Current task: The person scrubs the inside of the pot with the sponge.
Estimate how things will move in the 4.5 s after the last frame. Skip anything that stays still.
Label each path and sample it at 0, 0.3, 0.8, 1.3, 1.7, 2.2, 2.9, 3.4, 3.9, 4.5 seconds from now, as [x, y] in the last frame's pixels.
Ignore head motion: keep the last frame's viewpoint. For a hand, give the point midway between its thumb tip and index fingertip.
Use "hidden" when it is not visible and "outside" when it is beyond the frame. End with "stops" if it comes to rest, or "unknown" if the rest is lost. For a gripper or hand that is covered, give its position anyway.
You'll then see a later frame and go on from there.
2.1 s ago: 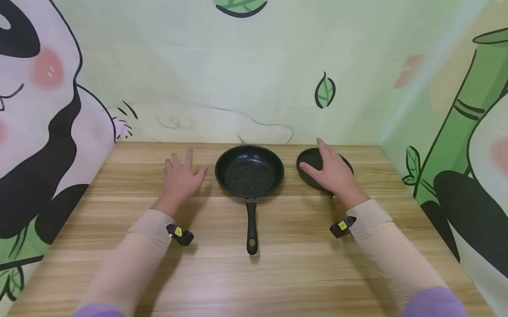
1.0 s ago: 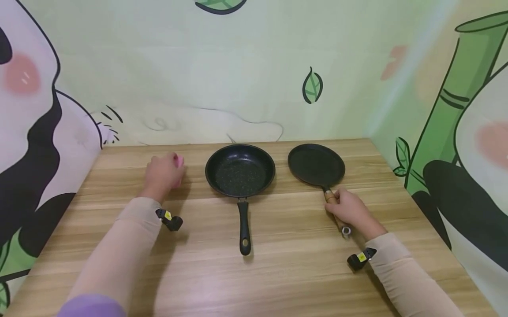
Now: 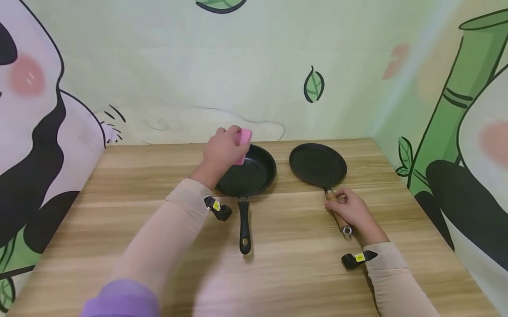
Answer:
pink sponge: [244, 143] [266, 145] [295, 156] [317, 172] [322, 181] [318, 182] [305, 172] [307, 163] [314, 157] [326, 155]
flat black pan with wooden handle: [318, 166] [319, 166] [319, 167] [319, 168] [319, 169] [320, 171] [329, 177] [330, 181] stops
left hand: [242, 139] [264, 142] [289, 155] [309, 178] [313, 188] [309, 188] [296, 177] [297, 165] [306, 156] [318, 160]
right hand: [321, 195] [321, 196] [322, 196] [323, 198] [323, 199] [324, 201] [331, 209] [334, 214] stops

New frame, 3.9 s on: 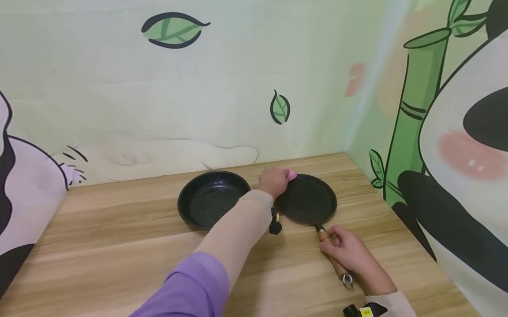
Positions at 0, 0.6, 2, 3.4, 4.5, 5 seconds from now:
pink sponge: [290, 175] [302, 172] [333, 204] [294, 193] [302, 196] [301, 198]
left hand: [282, 175] [295, 178] [325, 206] [284, 194] [292, 198] [292, 200]

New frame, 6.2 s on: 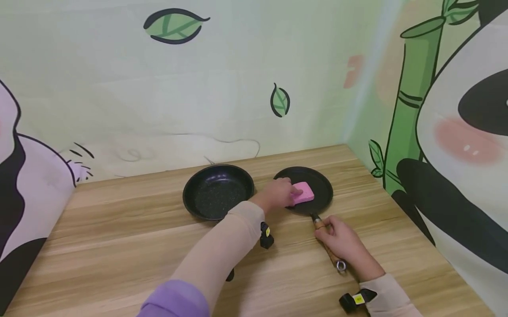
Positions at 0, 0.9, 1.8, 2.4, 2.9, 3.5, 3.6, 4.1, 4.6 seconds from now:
pink sponge: [302, 193] [297, 183] [310, 180] [319, 189] [316, 195] [312, 199] [312, 199] [312, 199] [301, 179]
left hand: [293, 194] [288, 183] [300, 181] [309, 190] [305, 196] [302, 198] [302, 199] [300, 196] [294, 178]

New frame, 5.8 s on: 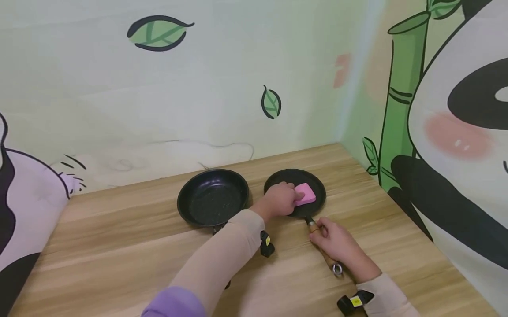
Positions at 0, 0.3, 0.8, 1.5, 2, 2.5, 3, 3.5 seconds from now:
pink sponge: [304, 195] [307, 202] [308, 199] [298, 198] [288, 188] [296, 180] [309, 185] [232, 168]
left hand: [294, 195] [297, 201] [299, 202] [290, 200] [281, 190] [289, 180] [299, 187] [228, 174]
right hand: [305, 226] [305, 225] [304, 226] [304, 224] [304, 225] [304, 226] [302, 223] [296, 218]

